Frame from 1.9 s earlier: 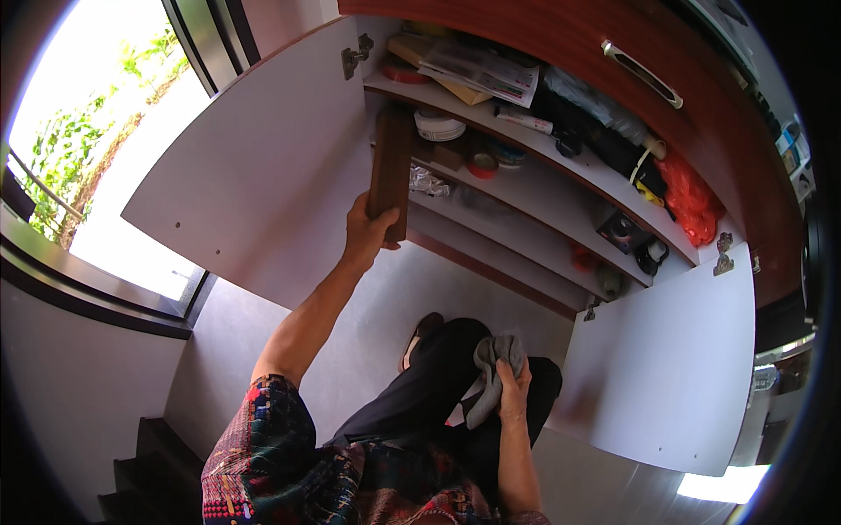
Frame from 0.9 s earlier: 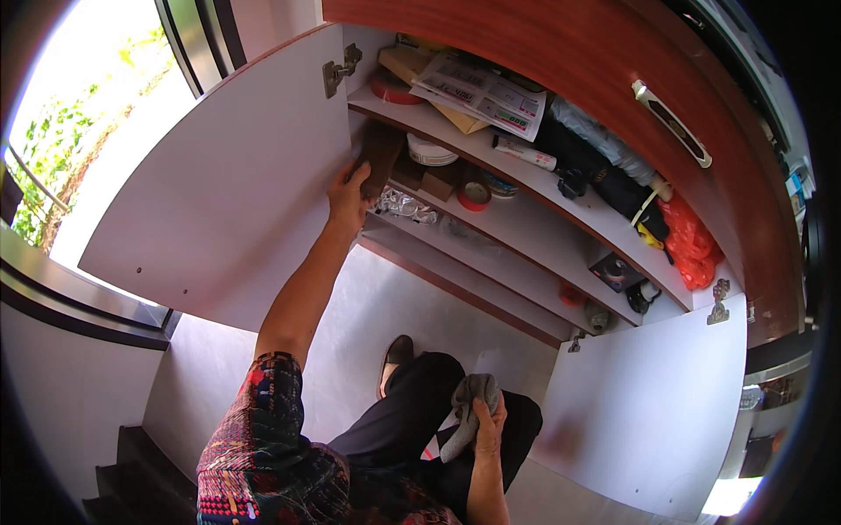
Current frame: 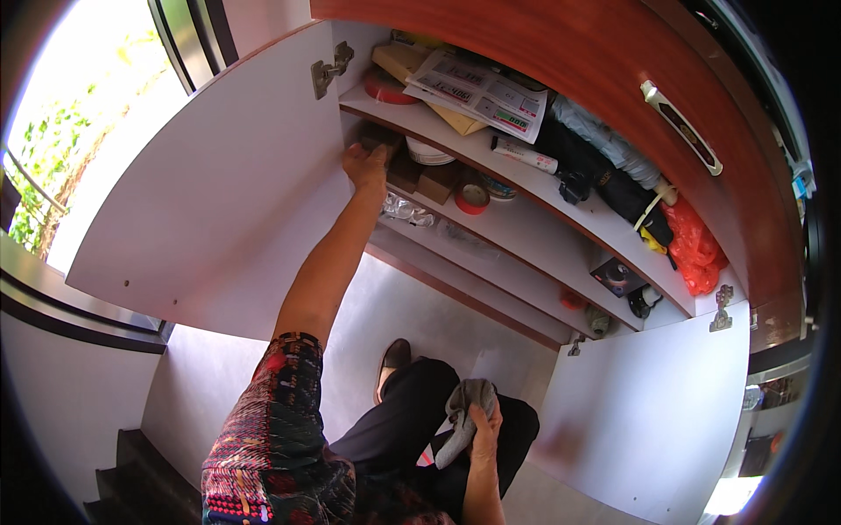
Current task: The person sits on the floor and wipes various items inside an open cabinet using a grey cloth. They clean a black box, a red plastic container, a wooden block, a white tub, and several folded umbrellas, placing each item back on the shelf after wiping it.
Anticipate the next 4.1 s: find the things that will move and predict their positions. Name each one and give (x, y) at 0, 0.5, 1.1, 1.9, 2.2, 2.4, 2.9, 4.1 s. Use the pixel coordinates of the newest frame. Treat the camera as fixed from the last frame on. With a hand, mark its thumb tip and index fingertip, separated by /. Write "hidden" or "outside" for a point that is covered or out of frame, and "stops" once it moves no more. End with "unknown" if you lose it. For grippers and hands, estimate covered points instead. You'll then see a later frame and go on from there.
grey cloth: (465, 412) (469, 411) (473, 415) (556, 321) (523, 325) (524, 327) (541, 336) (540, 357)
round white tub: (430, 150) (435, 157) (417, 179) (533, 324) (540, 325) (525, 339) (522, 350) (523, 374)
left hand: (385, 146)/(359, 145) (420, 136)/(400, 167) (404, 179)/(404, 182) (516, 325)/(514, 295) (520, 349)/(516, 301) (519, 359)/(519, 309) (514, 372)/(521, 327) (513, 333)/(516, 335)
right hand: (474, 405)/(475, 389) (477, 409)/(480, 390) (496, 410)/(491, 389) (550, 323)/(568, 298) (503, 347)/(507, 323) (512, 344)/(519, 324) (529, 347)/(537, 328) (532, 345)/(538, 323)

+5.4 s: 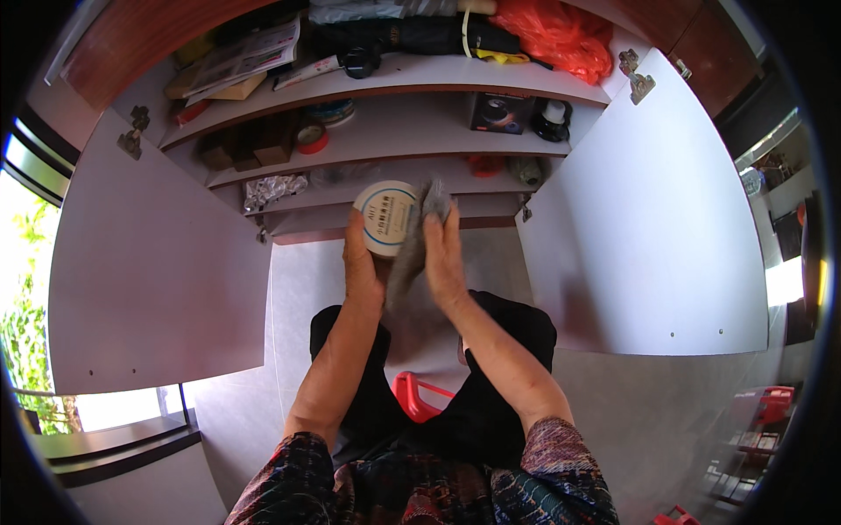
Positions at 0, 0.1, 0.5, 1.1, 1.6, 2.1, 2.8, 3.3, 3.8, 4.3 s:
grey cloth: (418, 236) (400, 239) (439, 220) (444, 227) (452, 217) (425, 227) (379, 220) (433, 208) (395, 256) (446, 244)
round white tub: (389, 219) (375, 211) (404, 232) (420, 240) (416, 215) (400, 241) (377, 198) (394, 212) (372, 202) (410, 224)
left hand: (351, 211)/(383, 203) (344, 211)/(380, 201) (376, 220)/(393, 209) (396, 224)/(406, 216) (381, 216)/(397, 210) (380, 213)/(393, 210) (357, 207)/(380, 201) (371, 209)/(391, 203) (345, 207)/(387, 198) (374, 207)/(399, 206)
right hand: (426, 219)/(431, 196) (403, 242)/(422, 211) (439, 187)/(426, 177) (431, 201)/(430, 193) (443, 198)/(446, 181) (410, 205)/(411, 192) (371, 257)/(358, 235) (447, 177)/(431, 175) (415, 223)/(397, 215) (462, 201)/(441, 193)

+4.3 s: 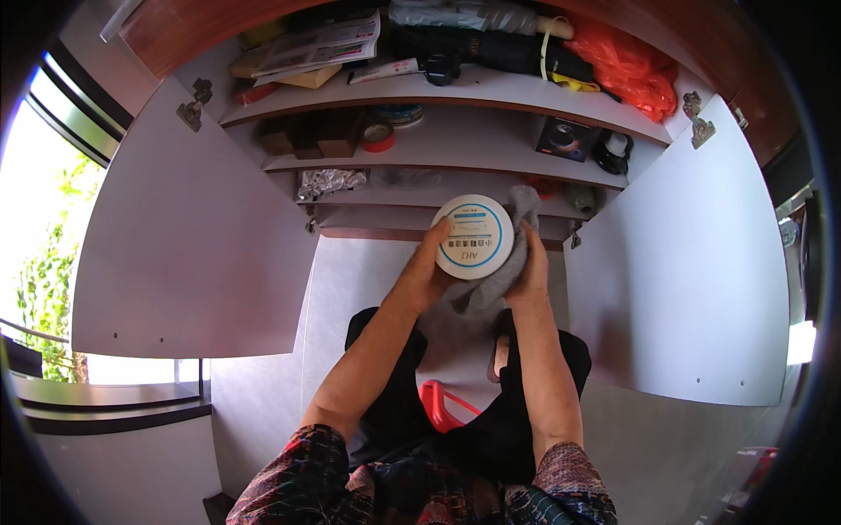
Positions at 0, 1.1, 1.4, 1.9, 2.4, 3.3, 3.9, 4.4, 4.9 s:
grey cloth: (503, 262) (475, 293) (486, 297) (486, 287) (491, 281) (522, 251) (511, 238) (566, 207) (488, 251)
round white tub: (472, 238) (488, 143) (503, 138) (503, 131) stops
light blue-grey folded umbrella with cream handle: (473, 17) (473, 17) (473, 17) (473, 17) (480, 24) (464, 29) (487, 260) (492, 272) (486, 286)
left hand: (440, 216)/(462, 218) (482, 130)/(471, 141) (493, 116)/(470, 130) (496, 118)/(479, 112) (427, 31)/outside (438, 42)/outside (487, 278)/(488, 249) (490, 319)/(486, 271) (496, 322)/(485, 290)
right hand: (525, 222)/(504, 211) (472, 296)/(480, 281) (479, 292)/(482, 275) (481, 285)/(481, 262) (484, 273)/(485, 252) (527, 237)/(528, 219) (493, 261)/(516, 231) (571, 190)/(571, 182) (469, 282)/(460, 252)

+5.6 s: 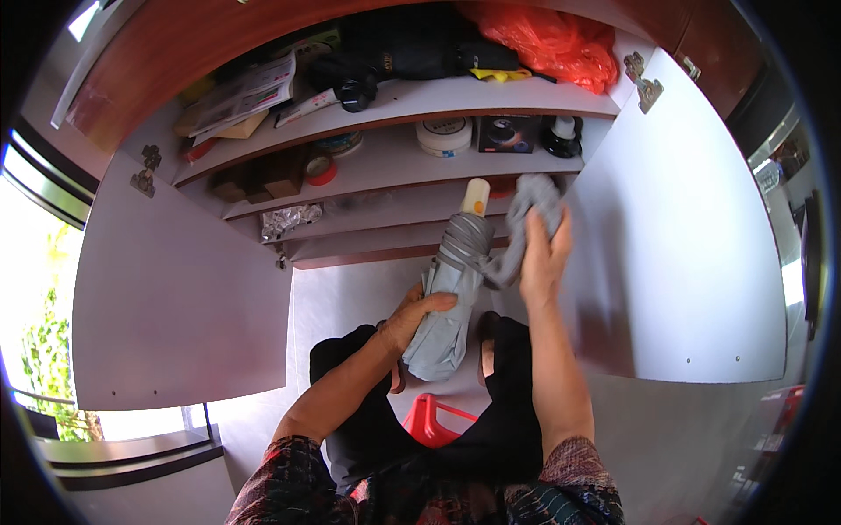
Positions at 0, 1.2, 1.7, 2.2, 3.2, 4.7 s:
grey cloth: (528, 217) (391, 339) (493, 213) (444, 255) (442, 262) (417, 320)
light blue-grey folded umbrella with cream handle: (452, 286) (437, 282) (433, 298) (429, 304) (424, 306) (405, 286)
left hand: (452, 304)/(457, 285) (410, 257)/(443, 262) (405, 258)/(451, 281) (398, 259)/(438, 266) (396, 259)/(438, 270) (372, 250)/(416, 243)
right hand: (533, 214)/(537, 199) (402, 355)/(379, 338) (500, 207)/(511, 174) (444, 271)/(441, 236) (444, 282)/(431, 252) (430, 341)/(397, 320)

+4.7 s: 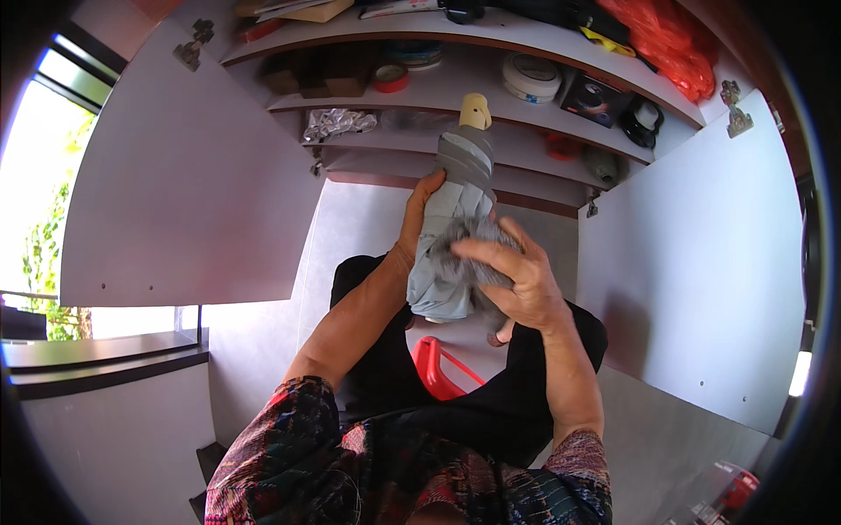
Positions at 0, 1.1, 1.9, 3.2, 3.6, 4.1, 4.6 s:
grey cloth: (476, 256) (472, 264) (495, 226) (523, 225) (571, 233) (500, 332) (492, 258)
light blue-grey folded umbrella with cream handle: (455, 219) (442, 203) (461, 229) (463, 281) (468, 277) (451, 262) (476, 218)
left hand: (440, 169)/(486, 176) (422, 164)/(461, 177) (454, 188)/(471, 190) (493, 298)/(487, 252) (473, 293)/(508, 272) (448, 271)/(485, 251) (482, 213)/(480, 211)
right hand: (480, 283)/(458, 250) (471, 300)/(459, 259) (486, 220)/(505, 193) (507, 233)/(513, 214) (563, 233)/(572, 227) (476, 315)/(478, 269) (475, 277)/(507, 226)

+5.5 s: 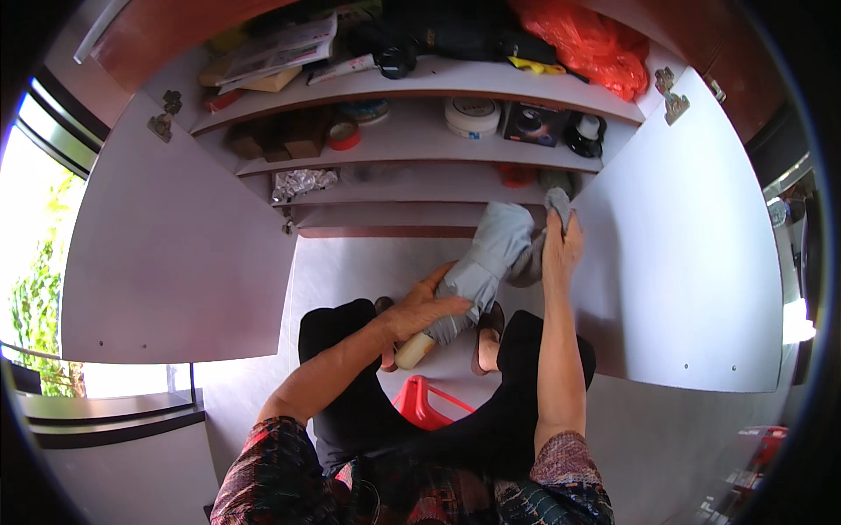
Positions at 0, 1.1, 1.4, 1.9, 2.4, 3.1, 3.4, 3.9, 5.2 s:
grey cloth: (545, 230) (449, 362) (461, 346) (440, 324) (430, 317) (491, 315) (488, 322) hidden (516, 235)
light blue-grey folded umbrella with cream handle: (473, 277) (406, 216) (405, 174) (414, 118) (371, 130) (390, 115) stops
pale green folded umbrella with black handle: (557, 180) (557, 180) (557, 180) (557, 180) (557, 180) (557, 180) (557, 180) hidden (519, 252)
left hand: (467, 307)/(457, 266) (418, 222)/(404, 213) (422, 188)/(396, 167) (420, 131)/(403, 104) (422, 117)/(409, 106) (509, 199)/(524, 192) (495, 196)/(506, 175) (557, 209)/(559, 194) (497, 293)/(493, 255)
right hand: (538, 218)/(547, 204) (413, 345)/(415, 328) (431, 336)/(436, 310) (420, 325)/(425, 293) (417, 324)/(417, 291) (476, 304)/(482, 285) (487, 304)/(485, 277) (501, 304)/(501, 286) (507, 257)/(524, 227)

